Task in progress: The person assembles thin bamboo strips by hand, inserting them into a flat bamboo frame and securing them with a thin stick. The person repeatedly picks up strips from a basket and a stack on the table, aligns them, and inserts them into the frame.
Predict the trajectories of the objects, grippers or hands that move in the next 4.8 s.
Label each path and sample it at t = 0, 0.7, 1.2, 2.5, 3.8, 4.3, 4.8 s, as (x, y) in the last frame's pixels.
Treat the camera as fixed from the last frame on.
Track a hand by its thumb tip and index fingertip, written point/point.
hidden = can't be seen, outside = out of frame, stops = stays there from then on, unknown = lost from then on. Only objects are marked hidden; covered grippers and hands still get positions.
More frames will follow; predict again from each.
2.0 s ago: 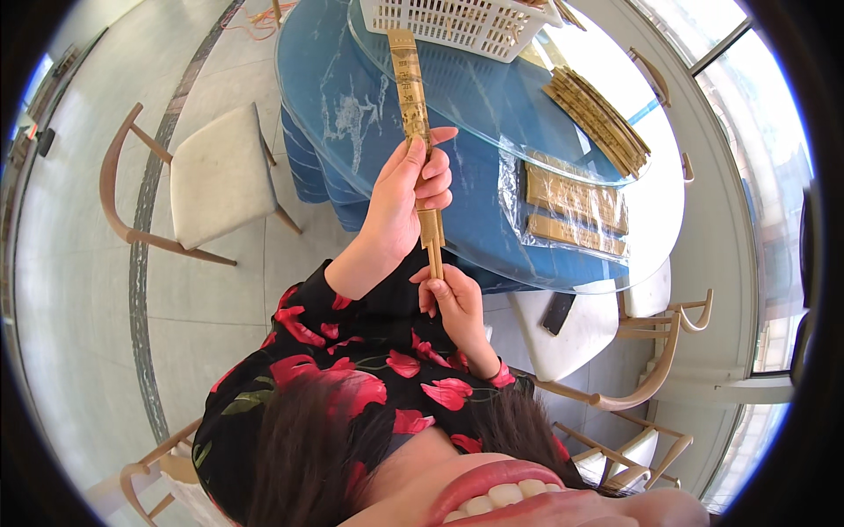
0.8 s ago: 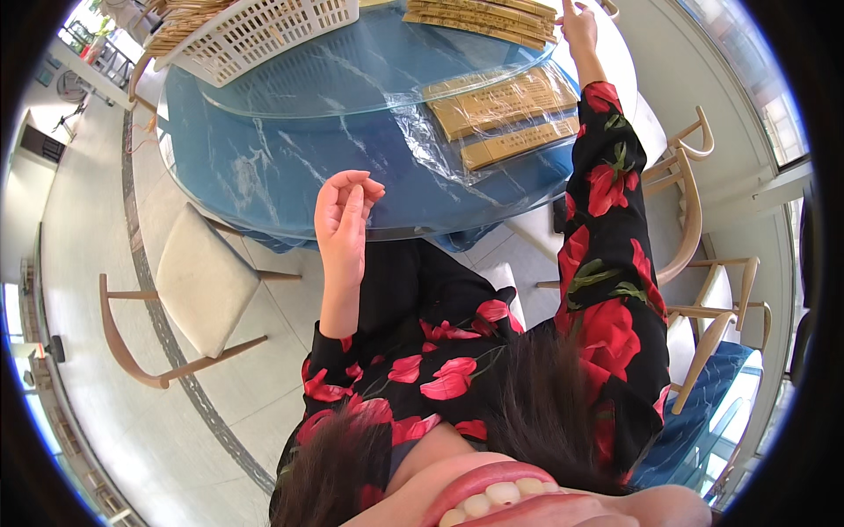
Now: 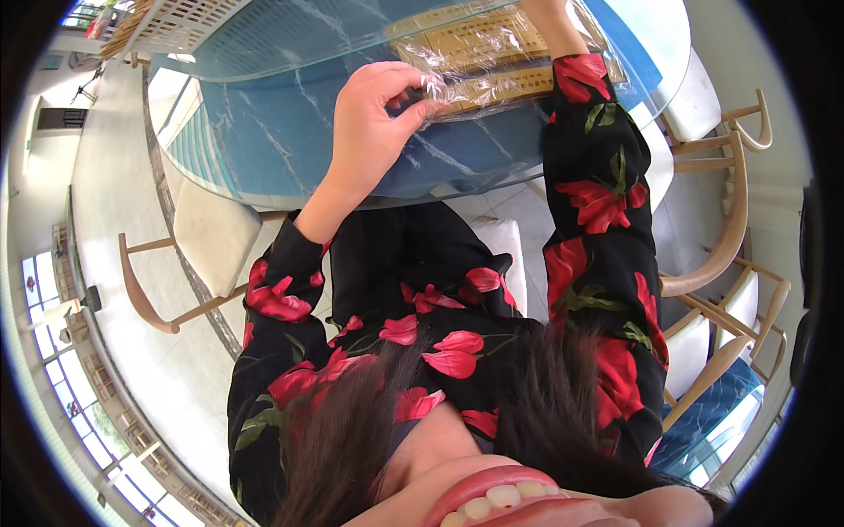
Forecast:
clear plastic bag of paper sleeves: (481, 59) (489, 44) (471, 39) (424, 49) stops
small stack of brown paper sleeves: (498, 88) (517, 81) (490, 76) (236, 116) (224, 121) stops
printed brown paper chopstick sleeve: hidden hidden hidden (245, 96) (302, 73) (318, 65) (276, 93)
left hand: (435, 109)/(428, 92) (452, 110)/(449, 92) (448, 88)/(447, 82) (342, 106)/(307, 80) (296, 71)/(292, 66) (319, 70)/(307, 48) (350, 70)/(345, 43)
right hand: outside outside outside outside (339, 51)/(335, 51) (343, 56)/(347, 54) (365, 48)/(369, 44)

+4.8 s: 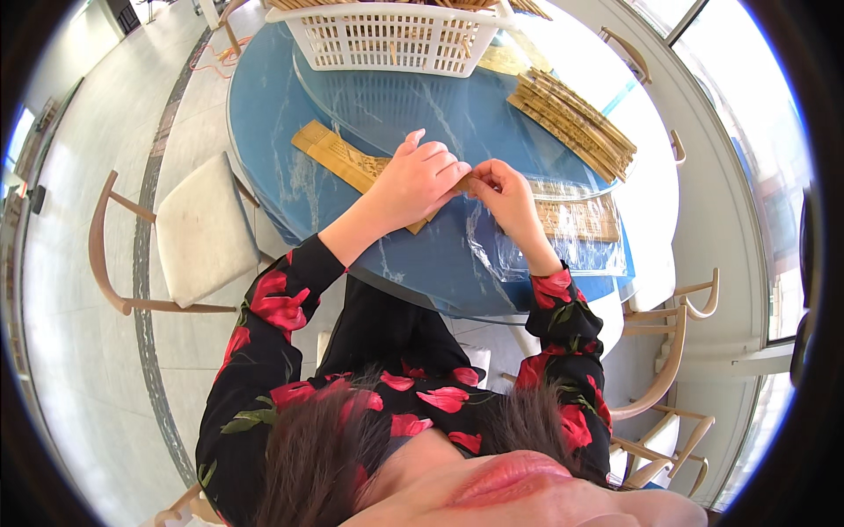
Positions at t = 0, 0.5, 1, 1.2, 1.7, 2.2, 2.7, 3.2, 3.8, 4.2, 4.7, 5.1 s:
printed brown paper chopstick sleeve: (382, 169) (382, 169) (382, 165) (377, 167) (376, 164) (367, 163) (362, 160) (428, 161) (436, 166) (442, 168) (445, 175) (436, 161)
pair of bamboo chopsticks: hidden hidden hidden hidden outside (542, 121) (542, 122) (543, 151) (567, 188) (498, 177) stops
left hand: (452, 190)/(465, 170) (456, 193)/(460, 173) (459, 188)/(464, 168) (454, 188)/(457, 168) (456, 185)/(459, 165) (445, 180)/(444, 162) (445, 175)/(445, 154) (437, 168)/(430, 148) (446, 179)/(443, 154) (444, 182)/(450, 156) (442, 186)/(456, 157) (423, 164)/(442, 139)
right hand: (470, 179)/(473, 178) (467, 186)/(468, 185) outside outside outside (639, 115)/(630, 100) (594, 119)/(580, 104) (598, 150)/(586, 139) (592, 124)/(575, 131) (463, 163)/(460, 167) (461, 173)/(459, 176) (466, 169)/(469, 167)

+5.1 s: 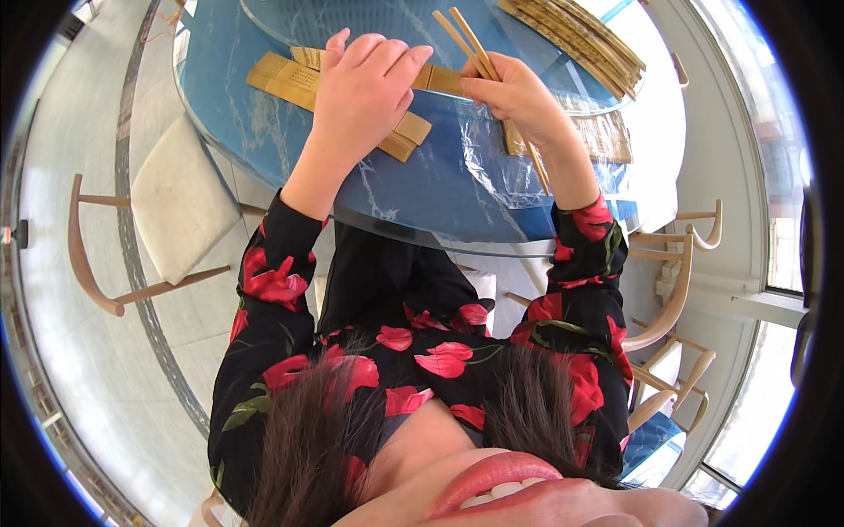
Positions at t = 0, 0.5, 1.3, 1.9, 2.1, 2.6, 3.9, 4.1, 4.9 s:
printed brown paper chopstick sleeve: (419, 76) (344, 71) (341, 89) (432, 81) (428, 79) (419, 74) (384, 38) (345, 54) (385, 59)
pair of bamboo chopsticks: (498, 87) (492, 97) (485, 96) (528, 83) (555, 71) (559, 62) (519, 86) (498, 52) hidden
left hand: (403, 82)/(424, 51) (445, 103)/(453, 73) (431, 102)/(435, 82) (433, 91)/(429, 73) (431, 88)/(427, 70) (429, 84)/(420, 63) (476, 52)/(482, 48) (444, 35)/(446, 34) (487, 72)/(498, 69)
right hand: (456, 83)/(459, 81) (442, 86)/(452, 89) (442, 93)/(457, 95) (510, 42)/(496, 59) (606, 38)/(573, 39) (631, 62)/(594, 52) (516, 75)/(492, 56) (591, 64)/(542, 36) (504, 71)/(468, 62)

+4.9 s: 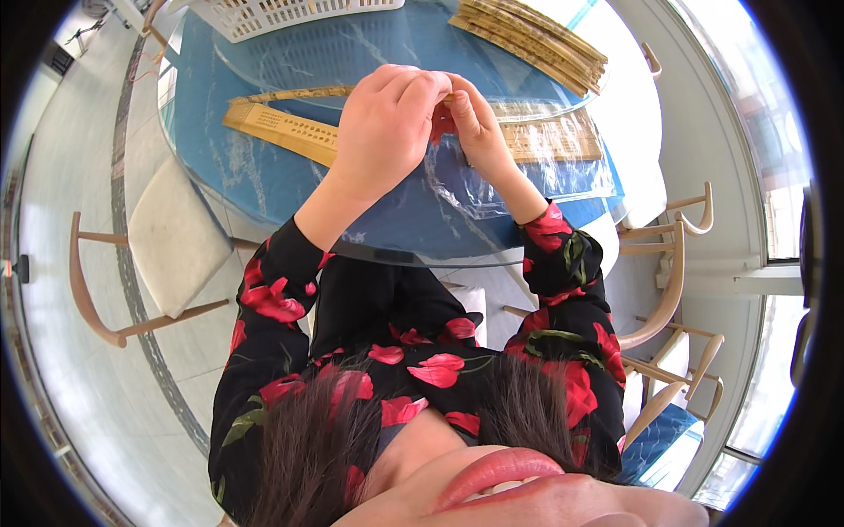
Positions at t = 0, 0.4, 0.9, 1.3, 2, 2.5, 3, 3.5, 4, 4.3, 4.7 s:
printed brown paper chopstick sleeve: (340, 91) (342, 103) (358, 97) (314, 103) (543, 35) (534, 29) hidden hidden hidden hidden hidden
left hand: (434, 90)/(444, 85) (435, 95)/(441, 84) (392, 70)/(387, 50) (377, 104)/(384, 94) (332, 70)/(327, 48) (363, 148)/(356, 133) (366, 142)/(361, 136) (369, 145)/(361, 138) (376, 145)/(366, 137) stops
right hand: (454, 86)/(423, 82) (445, 95)/(422, 94) (450, 93)/(447, 92) (441, 102)/(438, 103) (600, 57)/(598, 57) (591, 62)/(590, 56) outside outside outside outside outside

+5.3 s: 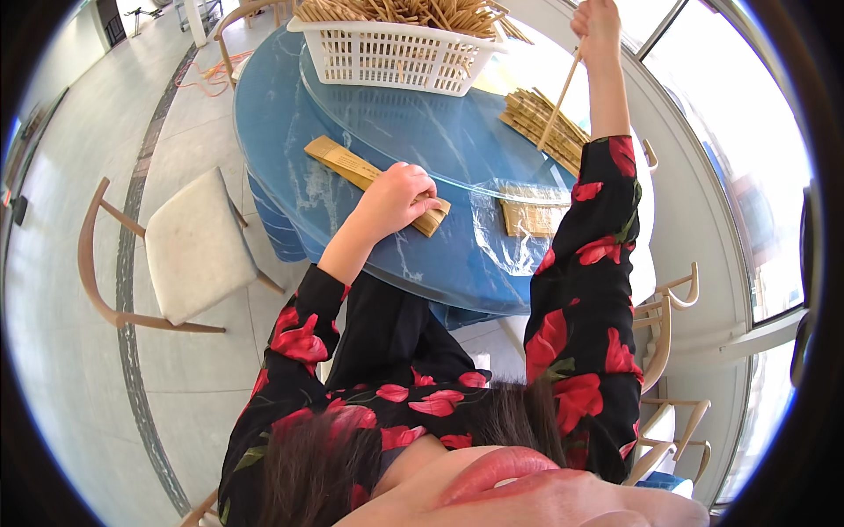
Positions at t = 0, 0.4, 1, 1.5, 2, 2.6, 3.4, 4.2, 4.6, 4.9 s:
printed brown paper chopstick sleeve: hidden hidden hidden hidden (400, 197) (401, 197) (399, 192) (407, 173) (448, 169) (458, 174)
pair of bamboo chopsticks: (564, 86) (522, 72) (528, 110) (473, 165) (475, 164) (472, 168) (471, 172) (474, 170) (509, 170) (512, 173)
left hand: (434, 203)/(426, 197) (436, 206)/(428, 198) (466, 201)/(467, 186) (434, 154)/(444, 170) (408, 193)/(410, 183) (404, 188)/(406, 185) (411, 204)/(412, 186) (411, 172)/(411, 170) (447, 158)/(448, 156) (461, 163)/(461, 162)
right hand: outside outside/(509, 2) (628, 79)/(615, 100) (507, 144)/(522, 122) (473, 171)/(477, 166) (470, 175)/(472, 170) (464, 176)/(470, 174) (466, 177)/(469, 171) (483, 170)/(479, 171) (486, 177)/(482, 177)

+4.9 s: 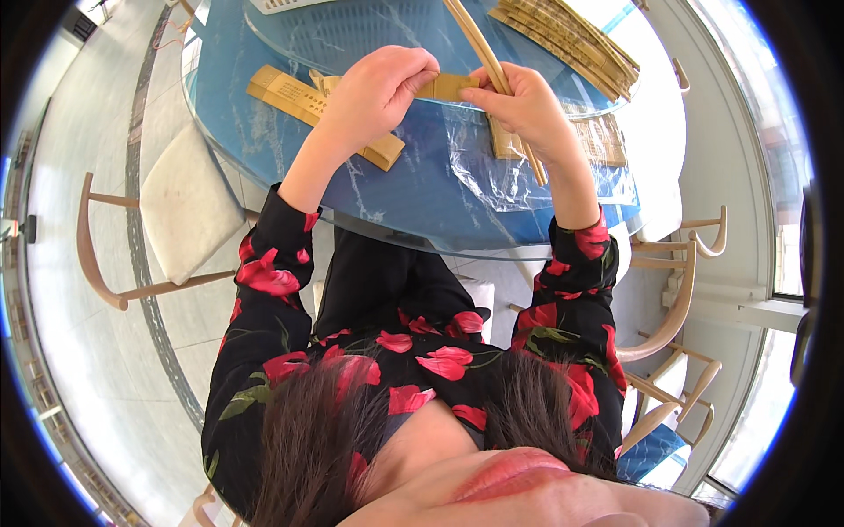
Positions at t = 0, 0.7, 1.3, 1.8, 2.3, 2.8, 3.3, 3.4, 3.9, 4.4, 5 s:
printed brown paper chopstick sleeve: (426, 87) (370, 54) (358, 67) (355, 72) (346, 76) (340, 72) (361, 75) (365, 76) (382, 25) (329, 33) (313, 48)
pair of bamboo chopsticks: (501, 82) (501, 85) (499, 92) (489, 91) (494, 76) (497, 91) (477, 108) (471, 108) (468, 94) (396, 167) (388, 176)
left hand: (427, 73)/(428, 72) (435, 94)/(464, 73) (443, 111)/(454, 80) (439, 108)/(450, 84) (433, 101)/(439, 75) (424, 88)/(428, 61) (436, 109)/(447, 83) (437, 111)/(447, 86) (342, 33)/(393, 26) (332, 37)/(369, 33) (321, 60)/(353, 55)
right hand: (464, 88)/(462, 89) (473, 96)/(467, 99) (462, 98)/(467, 103) (454, 98)/(462, 100) (472, 80)/(474, 74) (504, 95)/(492, 100) (485, 111)/(471, 107) (474, 109)/(459, 93) (469, 92)/(444, 70) (401, 142)/(378, 148) (414, 254)/(408, 261)

